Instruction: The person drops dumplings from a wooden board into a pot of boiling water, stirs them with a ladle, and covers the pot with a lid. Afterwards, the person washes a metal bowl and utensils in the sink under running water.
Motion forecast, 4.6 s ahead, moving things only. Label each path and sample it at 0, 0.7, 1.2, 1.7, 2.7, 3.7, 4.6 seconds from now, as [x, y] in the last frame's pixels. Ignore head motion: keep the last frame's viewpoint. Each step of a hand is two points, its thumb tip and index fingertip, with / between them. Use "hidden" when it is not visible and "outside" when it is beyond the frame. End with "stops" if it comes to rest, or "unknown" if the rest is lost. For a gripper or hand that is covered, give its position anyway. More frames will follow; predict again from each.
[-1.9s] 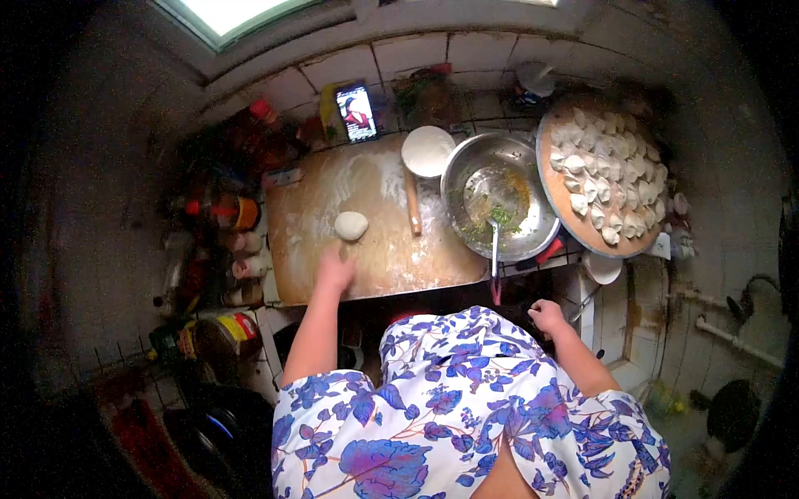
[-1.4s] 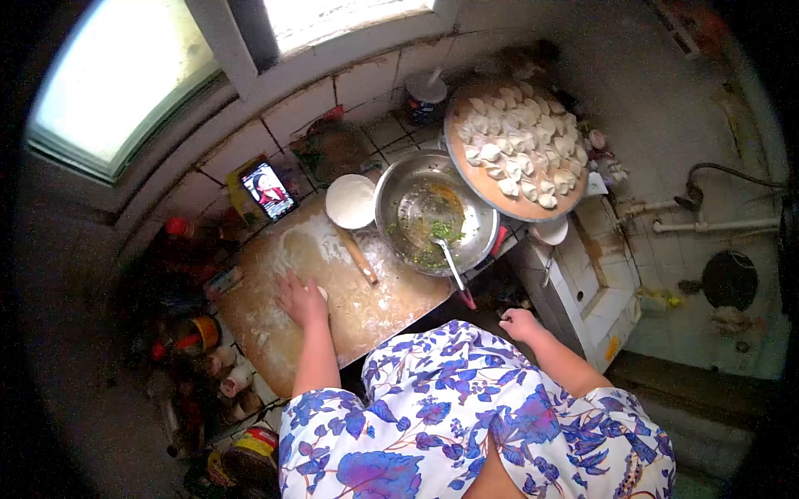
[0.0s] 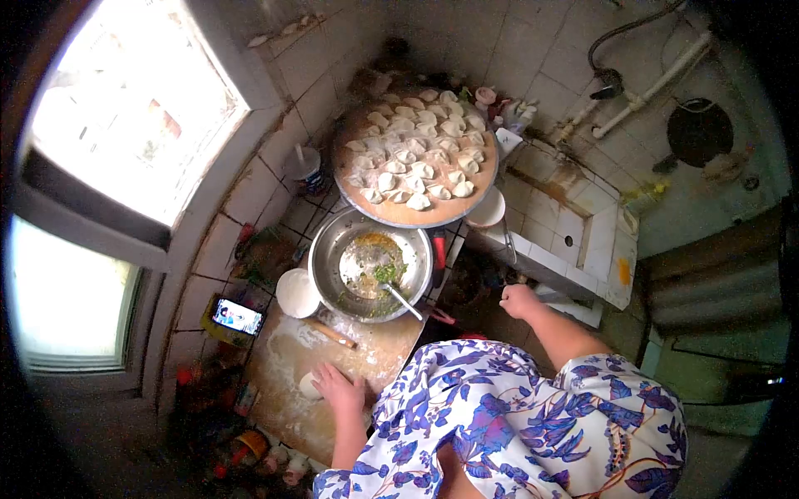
left hand: [360, 378]/[325, 363] [352, 246]/[315, 236] [359, 269]/[326, 261] [371, 261]/[341, 253] [259, 331]/[239, 322] [222, 356]/[207, 349] [224, 371]/[210, 364]
right hand: [502, 305]/[506, 300] [482, 182]/[485, 176] [475, 202]/[479, 197] [472, 204]/[476, 199] [276, 231]/[278, 229] [224, 268]/[226, 264] [219, 291]/[221, 286]

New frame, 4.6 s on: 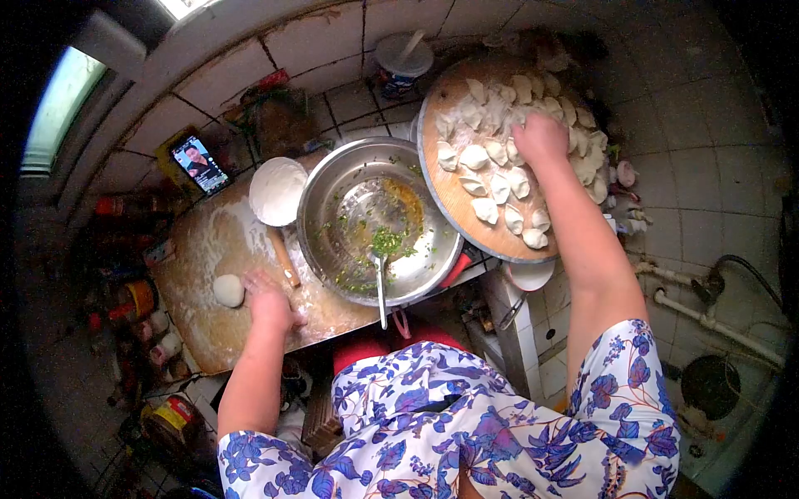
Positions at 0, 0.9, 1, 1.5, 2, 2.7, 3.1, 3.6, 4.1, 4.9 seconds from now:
left hand: [302, 323]/[257, 271] [305, 307]/[263, 256] [319, 304]/[274, 253] [493, 353]/[451, 290] [670, 456]/[682, 437] [628, 469]/[628, 465] outside outside outside outside
right hand: [519, 125]/[531, 123] [515, 114]/[515, 108] [529, 116]/[528, 110] [700, 195]/[701, 189] [724, 399]/[725, 400] [643, 466]/[642, 466] [634, 483]/[635, 482] outside outside outside

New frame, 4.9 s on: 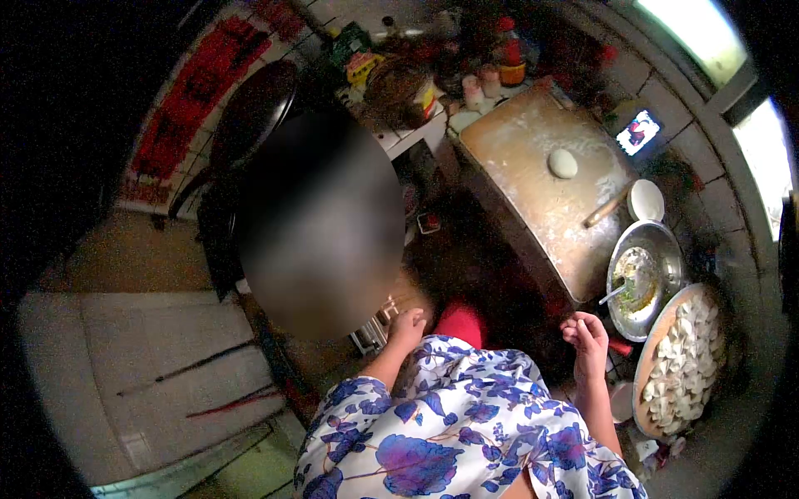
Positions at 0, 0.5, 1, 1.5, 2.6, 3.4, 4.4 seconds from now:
large steel pot lid: [253, 115] [253, 115] [253, 115] [230, 126] [434, 41] [520, 113] [481, 59]
ball of dough: [563, 163] [563, 163] [563, 163] [563, 163] [563, 163] [563, 163] [544, 104]
left hand: [424, 320]/[421, 311] [379, 294]/[377, 283] [306, 264]/[304, 256] [282, 304]/[280, 299] [295, 206]/[296, 199] [463, 131]/[474, 134] [447, 96]/[444, 95]
right hand: [581, 320]/[578, 316] [497, 298]/[496, 294] [253, 155]/[259, 147] [206, 118]/[204, 113] [405, 17]/[402, 10] [524, 105]/[515, 99] [536, 84]/[536, 77]

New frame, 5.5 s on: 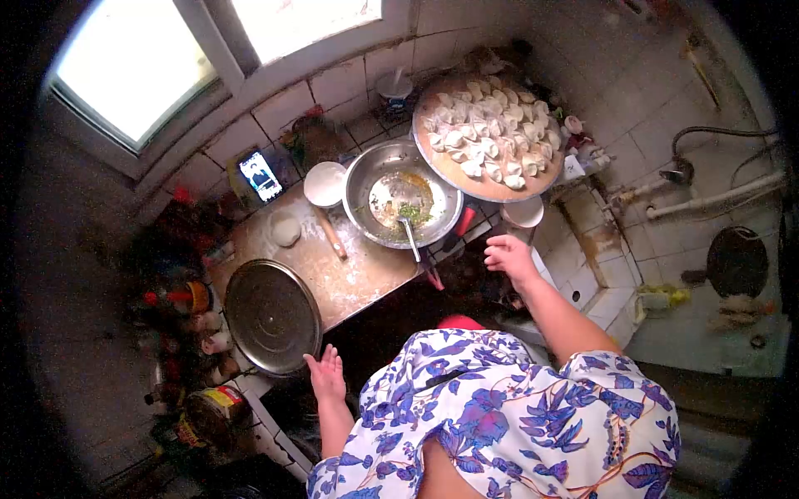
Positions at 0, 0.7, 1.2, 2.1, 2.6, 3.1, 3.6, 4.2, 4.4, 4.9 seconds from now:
round wooden dumpling board: [488, 136] [488, 136] [470, 152] [476, 162] [478, 170] [474, 173] [480, 174] [487, 161] [490, 163] [472, 168]
left hand: [303, 356]/[323, 348] [417, 192]/[407, 192] [406, 166]/[411, 164] [402, 171]/[410, 172] [386, 177]/[397, 178] [373, 177]/[386, 183] [418, 169]/[415, 170] [458, 178]/[451, 162] [454, 187]/[446, 175] [431, 195]/[433, 187]
right hand: [491, 248]/[489, 243] [550, 198]/[546, 192] [539, 191]/[536, 180] [549, 209]/[546, 192] [564, 224]/[554, 200] [576, 212]/[558, 196] [581, 206]/[565, 191] [585, 194]/[568, 183] [586, 194]/[572, 183] [576, 196]/[565, 186]

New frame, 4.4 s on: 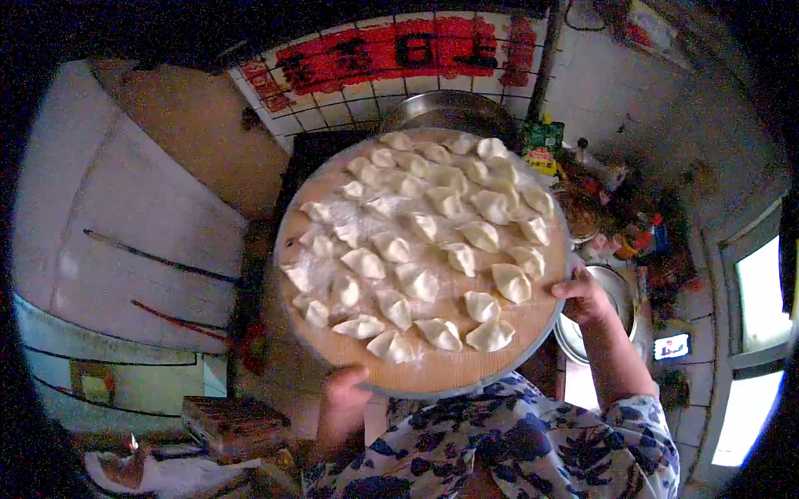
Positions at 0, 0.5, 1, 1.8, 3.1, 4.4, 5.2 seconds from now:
round wooden dumpling board: [422, 262] [377, 276] [396, 257] [421, 241] [420, 241] [414, 228] [414, 230]
raw dumpling: [538, 200] [538, 200] [538, 200] [526, 188] hidden hidden hidden
raw dumpling: [502, 171] [502, 171] [502, 171] [502, 171] [502, 171] [528, 157] hidden
raw dumpling: [492, 147] [492, 147] [492, 147] [492, 147] [492, 147] [492, 147] [513, 133]
left hand: [362, 371]/[361, 330] [347, 375]/[355, 346] [350, 366]/[359, 335] [376, 369]/[366, 340] [385, 368]/[378, 360] [358, 351]/[363, 312] [358, 352]/[363, 312]
right hand: [555, 291]/[539, 259] [540, 299]/[531, 263] [561, 266]/[543, 249] [523, 182]/[519, 167] [531, 146]/[531, 146] [534, 142]/[535, 139] [512, 145]/[511, 134]

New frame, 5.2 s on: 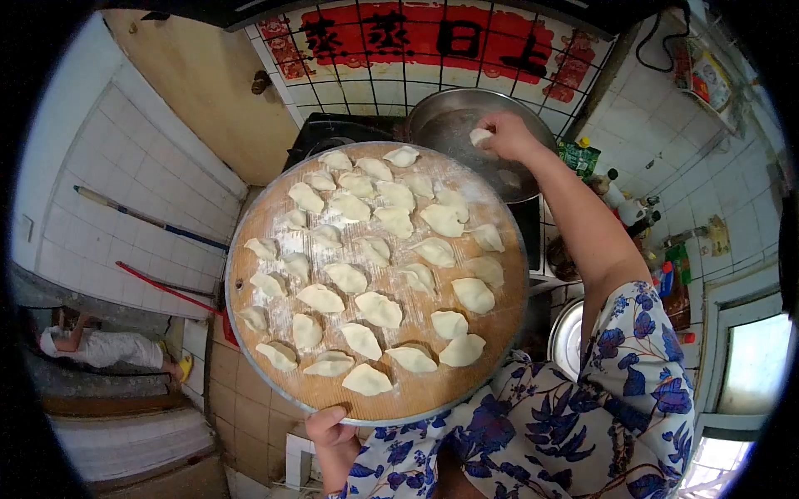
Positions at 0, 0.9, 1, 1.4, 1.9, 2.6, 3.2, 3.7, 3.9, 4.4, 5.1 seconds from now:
round wooden dumpling board: [376, 282] [363, 273] [367, 276] [369, 278] [367, 288] [372, 284] [369, 285] [359, 289] [362, 289] [368, 286] [374, 301]
raw dumpling: [402, 156] [391, 152] [393, 155] [482, 130] hidden hidden hidden hidden hidden hidden hidden
pair of raw dumplings: [446, 215] [446, 215] [446, 215] [446, 215] [446, 215] [479, 160] hidden hidden hidden hidden hidden
pair of raw dumplings: [406, 191] [406, 191] [406, 191] [406, 191] [406, 191] [406, 191] [406, 191] [401, 193] [402, 193] [488, 154] hidden
right hand: [479, 150]/[477, 136] [398, 156]/[384, 141] [397, 163]/[384, 147] [488, 136]/[482, 125] [435, 188]/[431, 169] [474, 166]/[474, 154] [444, 168]/[433, 142] [409, 220]/[385, 194] [410, 222]/[387, 197] [491, 154]/[487, 146] [493, 295]/[473, 265]

